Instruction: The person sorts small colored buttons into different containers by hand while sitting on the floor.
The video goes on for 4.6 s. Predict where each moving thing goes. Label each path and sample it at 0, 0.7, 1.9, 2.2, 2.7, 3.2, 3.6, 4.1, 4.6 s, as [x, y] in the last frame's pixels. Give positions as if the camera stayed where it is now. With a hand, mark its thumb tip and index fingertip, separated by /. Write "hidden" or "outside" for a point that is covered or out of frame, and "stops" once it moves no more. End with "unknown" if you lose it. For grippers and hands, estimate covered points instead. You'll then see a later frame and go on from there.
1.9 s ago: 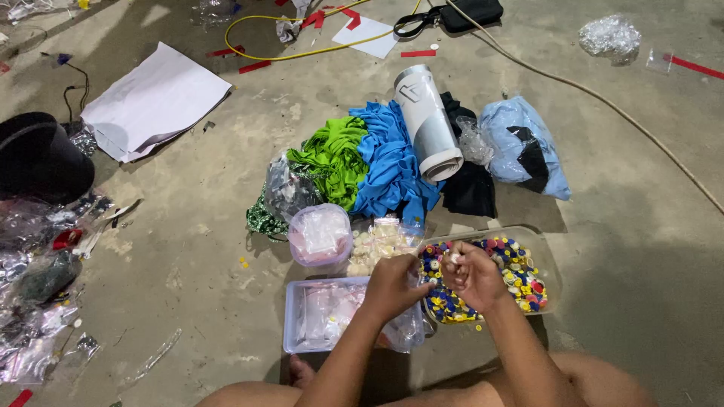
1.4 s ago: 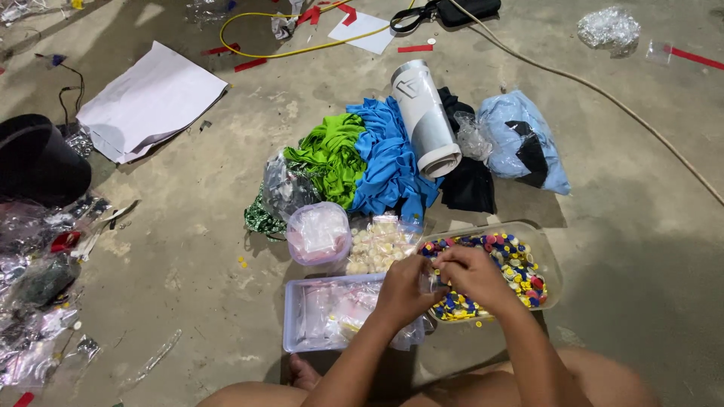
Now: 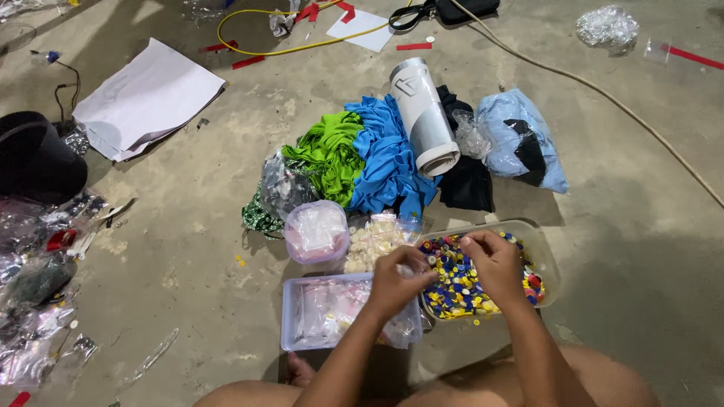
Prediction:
small clear plastic bag: [407, 270] [394, 257] [396, 260] [396, 260] [398, 261] [400, 260] [407, 264] [423, 272] [426, 271]
small cream button: hidden hidden hidden hidden hidden [448, 256] [449, 249] [434, 246] [431, 271]
left hand: [436, 275]/[427, 260] [415, 256]/[401, 244] [417, 259]/[405, 248] [417, 260]/[405, 249] [417, 261]/[407, 251] [418, 262]/[408, 251] [428, 272]/[416, 251] [442, 285]/[432, 253] [433, 279]/[430, 241]
right hand: [466, 239]/[460, 241] [439, 254]/[435, 257] [469, 245]/[459, 246] [438, 268]/[440, 265] [446, 273]/[442, 269] [447, 255]/[441, 252] [449, 248]/[445, 247] [453, 245]/[437, 244] [442, 259]/[419, 253]

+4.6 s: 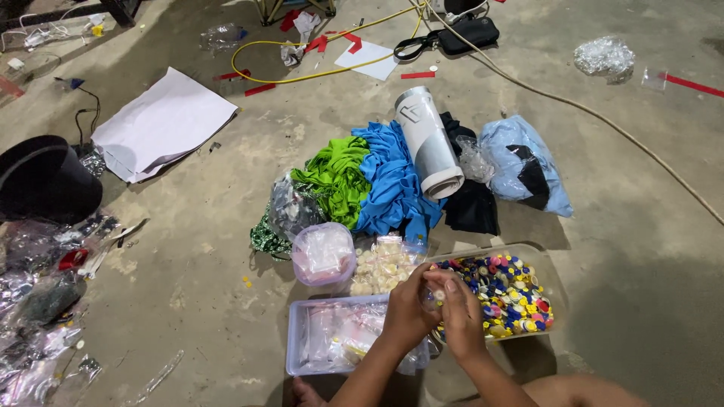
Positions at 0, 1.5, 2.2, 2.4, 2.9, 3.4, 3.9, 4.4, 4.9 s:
small clear plastic bag: [432, 295] [414, 285] [430, 300] [430, 299] [426, 297] [423, 295] stops
left hand: [440, 303]/[436, 265] [436, 288]/[417, 275] [448, 298]/[432, 297] [441, 301]/[432, 295] [444, 301]/[432, 287] [440, 297]/[429, 287] [437, 295]/[429, 285] [436, 296]/[428, 290] [434, 293]/[426, 284]
right hand: [449, 283]/[426, 276] [480, 275]/[482, 268] [439, 298]/[436, 292] [436, 297]/[432, 289] [450, 308]/[461, 270] [457, 303]/[457, 278] [462, 288]/[484, 263] [463, 298]/[470, 279] [475, 283]/[489, 260]

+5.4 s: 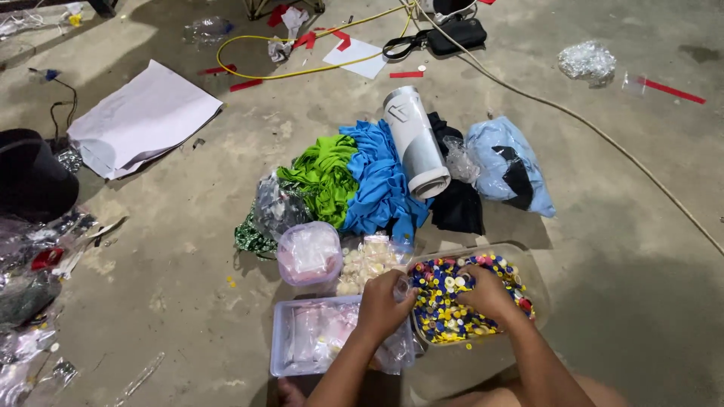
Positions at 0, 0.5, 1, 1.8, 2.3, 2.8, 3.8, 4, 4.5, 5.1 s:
small clear plastic bag: [402, 289] [399, 287] [414, 293] [424, 306] [415, 295] [412, 299] [412, 298] [418, 299] [404, 287] [406, 290]
round white button: hidden hidden [463, 280] [434, 299] hidden hidden hidden hidden hidden hidden
left hand: [416, 290]/[407, 286] [413, 289]/[404, 279] [434, 305]/[418, 292] [434, 321]/[417, 299] [429, 306]/[412, 286] [420, 311]/[406, 283] [420, 307]/[407, 288] [429, 303]/[414, 289] [423, 287]/[408, 275] [425, 294]/[410, 278]
right hand: [456, 298]/[459, 274] [469, 294]/[464, 275] [453, 287]/[458, 273] [435, 308]/[429, 292] [450, 293]/[446, 285] [435, 300]/[432, 292] [435, 297]/[434, 300] [426, 296]/[429, 290] [427, 314]/[431, 305] [441, 287]/[436, 278]

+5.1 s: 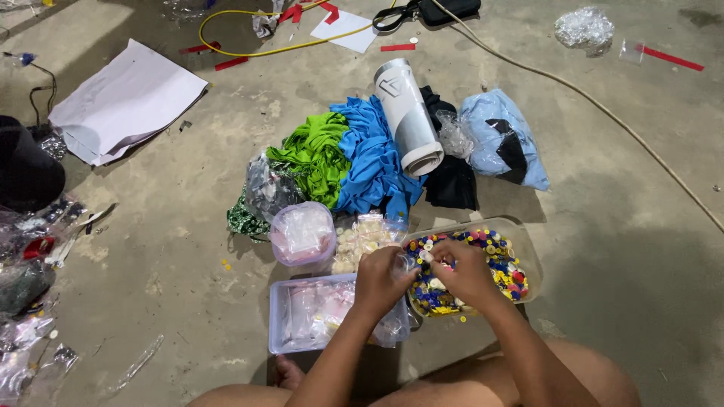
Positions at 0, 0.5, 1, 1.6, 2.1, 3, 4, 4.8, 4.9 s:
small clear plastic bag: [400, 266] [408, 261] [457, 240] [446, 246] [448, 258] [440, 267] [460, 252] stops
left hand: [419, 269]/[404, 253] [433, 269]/[418, 256] [427, 274]/[436, 266] [437, 288]/[437, 286] [429, 255]/[429, 250] [443, 263]/[437, 263] [442, 269]/[438, 271] [422, 266]/[426, 249] [423, 265]/[426, 254]
right hand: [435, 262]/[430, 253] [418, 292]/[409, 247] [449, 246]/[445, 237] [440, 255]/[433, 242] [447, 271]/[438, 252] [433, 271]/[429, 267] [443, 249]/[447, 253] [444, 251]/[450, 245] [447, 250]/[447, 245]

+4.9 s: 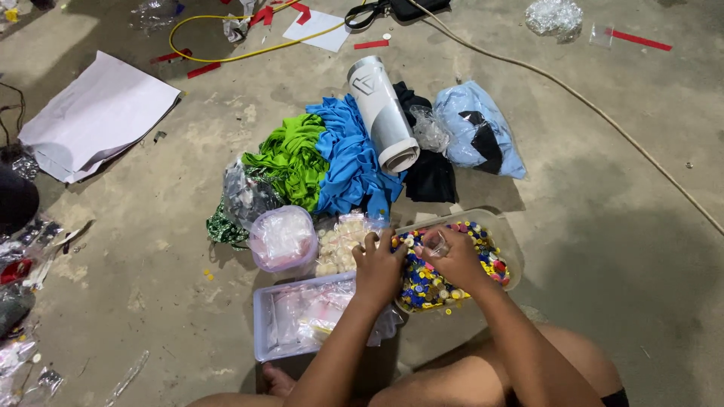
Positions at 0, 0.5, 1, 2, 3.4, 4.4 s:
small clear plastic bag: [436, 244] [432, 248] [432, 248] [421, 252] [422, 252] [428, 247]
left hand: [401, 263]/[404, 252] [400, 237]/[401, 251] [394, 250]/[389, 252] [408, 249]/[400, 257] [410, 248]/[405, 256] [395, 263]/[389, 263]
right hand: [423, 247]/[423, 242] [419, 250]/[420, 247] [419, 252]/[420, 250] [423, 255]/[417, 248] [412, 254]/[411, 251] [413, 252]/[415, 243]

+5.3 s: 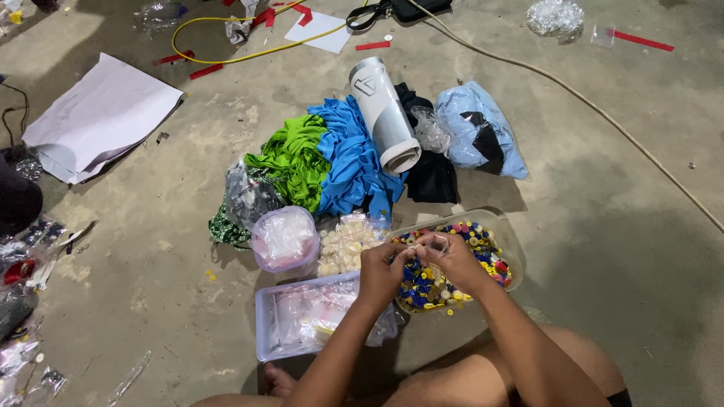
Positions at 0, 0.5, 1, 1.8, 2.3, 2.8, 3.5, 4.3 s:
small clear plastic bag: [437, 244] [440, 243] [440, 244] [433, 248] [423, 253] [434, 246] [432, 248] [422, 249]
left hand: [411, 249]/[412, 252] [413, 246]/[416, 238] [417, 251]/[415, 246] [414, 248]/[413, 248] [414, 246]/[412, 250] [397, 270]/[393, 263] [405, 255]/[400, 257] [417, 254]/[416, 255]
right hand: [418, 247]/[411, 245] [421, 243]/[415, 243] [418, 245]/[416, 243] [416, 251]/[414, 247] [418, 247]/[416, 252] [415, 247]/[421, 245] [417, 247]/[419, 246] [413, 265]/[417, 252]

